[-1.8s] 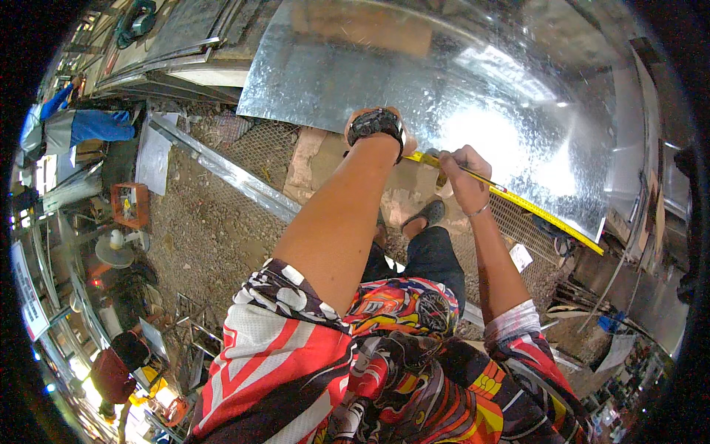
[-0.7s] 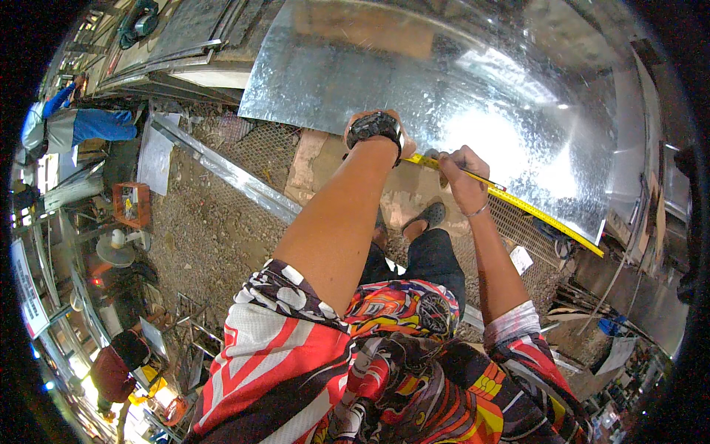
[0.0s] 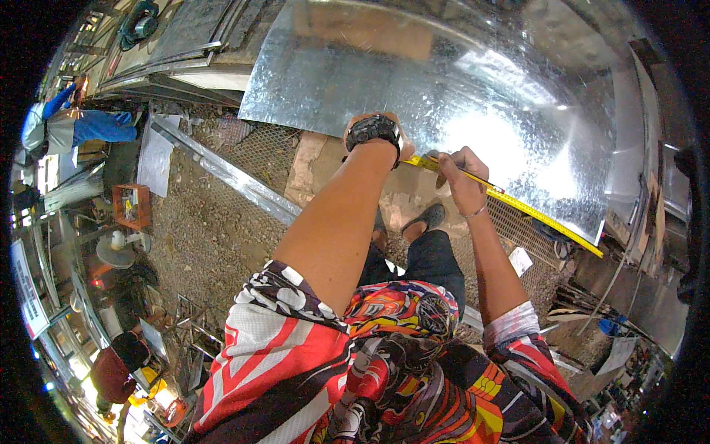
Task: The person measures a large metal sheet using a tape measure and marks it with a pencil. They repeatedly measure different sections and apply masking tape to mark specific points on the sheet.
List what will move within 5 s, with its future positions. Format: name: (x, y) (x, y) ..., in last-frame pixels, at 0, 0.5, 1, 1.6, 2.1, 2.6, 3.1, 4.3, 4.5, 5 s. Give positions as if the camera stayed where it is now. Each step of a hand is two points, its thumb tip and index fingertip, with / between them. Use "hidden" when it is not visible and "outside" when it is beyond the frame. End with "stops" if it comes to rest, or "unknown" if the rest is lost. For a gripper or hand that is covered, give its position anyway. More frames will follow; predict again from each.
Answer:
yellow and black tape measure: (415, 160) (415, 161) (416, 160) (415, 161) (410, 238) (534, 201) (528, 158) stops
yellow and black pencil: (475, 176) (475, 176) (476, 176) (517, 222) (545, 233) (568, 243) (574, 206) (484, 182) (472, 166) (434, 143)
roll of masking tape: (442, 188) (442, 188) (442, 188) (442, 188) (442, 188) (442, 188) (442, 188) (454, 207) (431, 204) (410, 183)
left hand: (398, 151)/(385, 140) (397, 151)/(385, 142) (396, 150)/(385, 143) (399, 152)/(385, 146) (421, 246)/(394, 234) (538, 218)/(523, 185) (519, 195)/(507, 166) (460, 195)/(454, 196) (438, 194)/(431, 193) (418, 174)/(411, 172)
right hand: (440, 158)/(449, 170) (441, 158)/(449, 168) (440, 158)/(449, 168) (521, 193)/(507, 181) (543, 255)/(526, 244) (568, 220)/(560, 212) (558, 183)/(552, 178) (472, 180)/(467, 185) (457, 181)/(458, 185) (433, 158)/(438, 153)

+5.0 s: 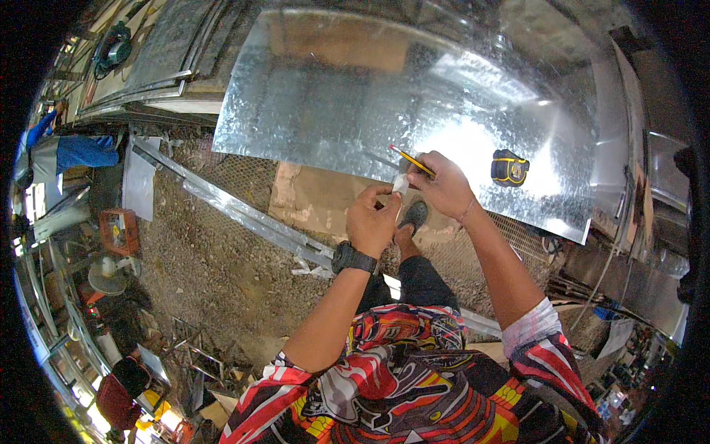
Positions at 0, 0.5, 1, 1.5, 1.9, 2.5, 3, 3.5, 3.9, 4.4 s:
yellow and black pencil: (413, 161) (407, 159) (405, 158) (406, 159) (404, 159) (412, 147) (407, 145) stops
right hand: (412, 177)/(417, 171) (410, 171)/(416, 167) (409, 171)/(414, 165) (410, 172)/(415, 166) (409, 172)/(414, 166) (405, 171)/(418, 157) (398, 174)/(418, 158) stops

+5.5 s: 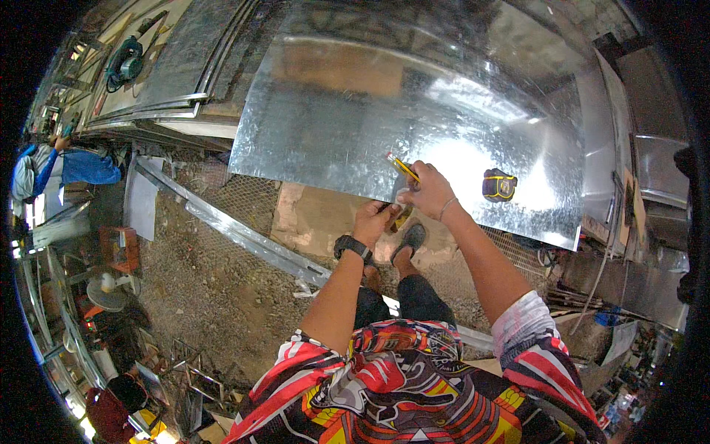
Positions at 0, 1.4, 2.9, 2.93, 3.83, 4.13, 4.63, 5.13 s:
yellow and black pencil: (404, 169) (415, 181) (500, 218) (509, 217) (571, 223) (573, 220) (580, 245) (546, 227)
roll of masking tape: (396, 218) (329, 290) (494, 202) (500, 195) (552, 156) (533, 151) (589, 180) (595, 181)
left hand: (395, 209)/(399, 207) (325, 278)/(323, 275) (470, 219)/(470, 200) (477, 211)/(479, 188) (536, 171)/(544, 156) (523, 168)/(523, 160) (574, 203)/(583, 187) (479, 213)/(479, 175)
right hand: (402, 198)/(415, 180) (407, 201)/(417, 183) (489, 228)/(486, 230) (499, 224)/(494, 227) (567, 229)/(563, 228) (569, 226)/(567, 226) (578, 248)/(575, 246) (539, 229)/(538, 228)

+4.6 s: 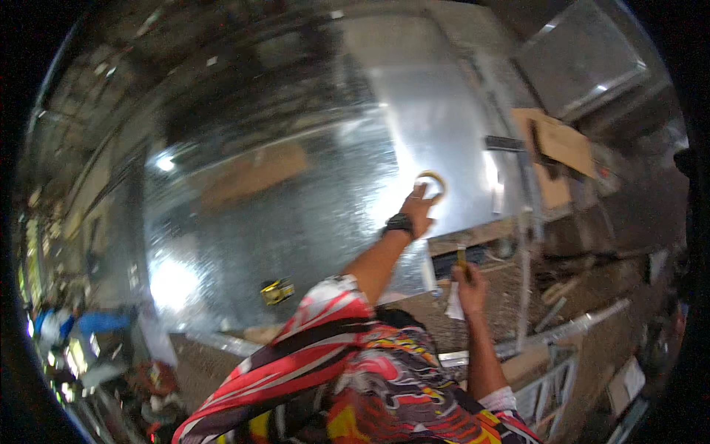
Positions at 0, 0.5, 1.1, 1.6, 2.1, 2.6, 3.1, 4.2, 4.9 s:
yellow and black tape measure: (276, 291) (283, 289) (318, 327) (341, 323) (291, 313) (306, 312) (311, 311) stops
yellow and black pencil: (463, 262) (390, 275) (335, 306) (358, 305) (466, 264) (453, 281) (451, 287) (446, 285) (446, 282)
left hand: (431, 221)/(438, 193) (296, 302)/(281, 274) (331, 333)/(324, 311) (354, 332)/(342, 307) (299, 316)/(288, 311) (313, 312)/(302, 311) (319, 311)/(308, 310) stops
right hand: (456, 269)/(458, 266) (378, 283)/(382, 279) (325, 321)/(330, 319) (348, 320)/(352, 313) (447, 272)/(455, 269) (442, 278)/(443, 278) (440, 280)/(440, 284) (433, 284)/(431, 290) (433, 283)/(430, 288)

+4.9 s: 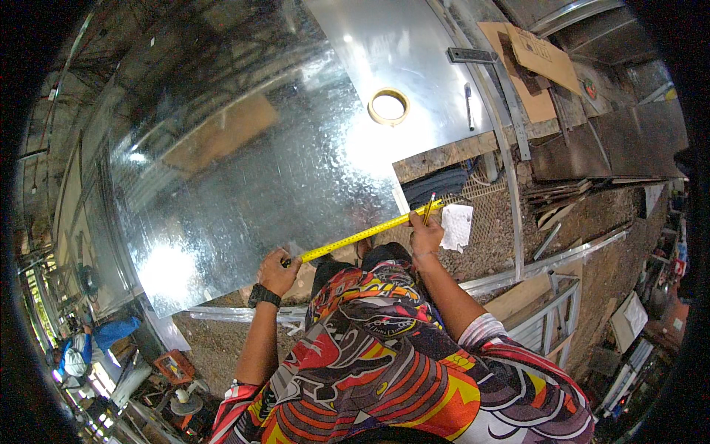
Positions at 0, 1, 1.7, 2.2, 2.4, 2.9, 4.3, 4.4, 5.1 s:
yellow and black tape measure: (286, 262) (223, 283) (239, 282) (221, 290) (204, 299) (203, 298) (211, 299) (215, 294) (227, 288)
yellow and black pencil: (428, 210) (479, 181) (476, 184) (453, 187) (443, 188) (447, 191) hidden hidden (241, 276)
left hand: (298, 261)/(286, 262) (220, 291)/(213, 288) (219, 291)/(215, 287) (221, 291)/(218, 284) (212, 293)/(204, 292) (209, 288)/(205, 286) (214, 296)/(211, 288) stops
right hand: (414, 212)/(412, 218) (465, 183)/(465, 189) (463, 182)/(462, 188) (466, 192)/(464, 193) (429, 190)/(430, 195) (428, 194)/(429, 196) (444, 218)/(435, 222) (452, 224)/(437, 224) (230, 280)/(233, 281)

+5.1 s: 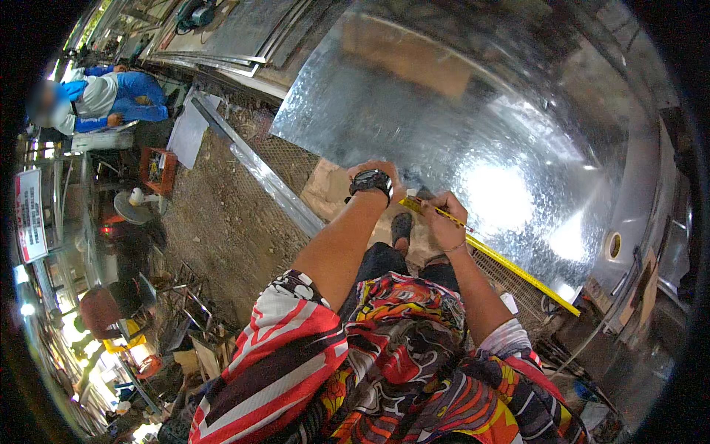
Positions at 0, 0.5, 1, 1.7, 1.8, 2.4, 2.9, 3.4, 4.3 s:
yellow and black tape measure: (405, 202) (407, 204) (405, 203) (406, 203) (406, 203) (404, 203) (398, 196) (411, 202) (423, 245)
yellow and black pencil: (449, 218) (450, 220) (450, 219) (450, 220) (450, 220) (448, 219) (465, 238) (490, 254) (493, 263)
left hand: (390, 192)/(384, 181) (388, 184)/(384, 179) (393, 190)/(385, 181) (393, 188)/(384, 178) (393, 188)/(384, 178) (390, 188)/(383, 179) (399, 193)/(388, 183) (412, 208)/(396, 194) (428, 251)/(424, 237)
right hand: (427, 204)/(433, 210) (427, 209)/(433, 214) (424, 207)/(431, 212) (425, 209)/(430, 210) (425, 207)/(432, 212) (425, 202)/(432, 210) (447, 223)/(454, 209) (473, 242)/(482, 233) (481, 248)/(484, 242)

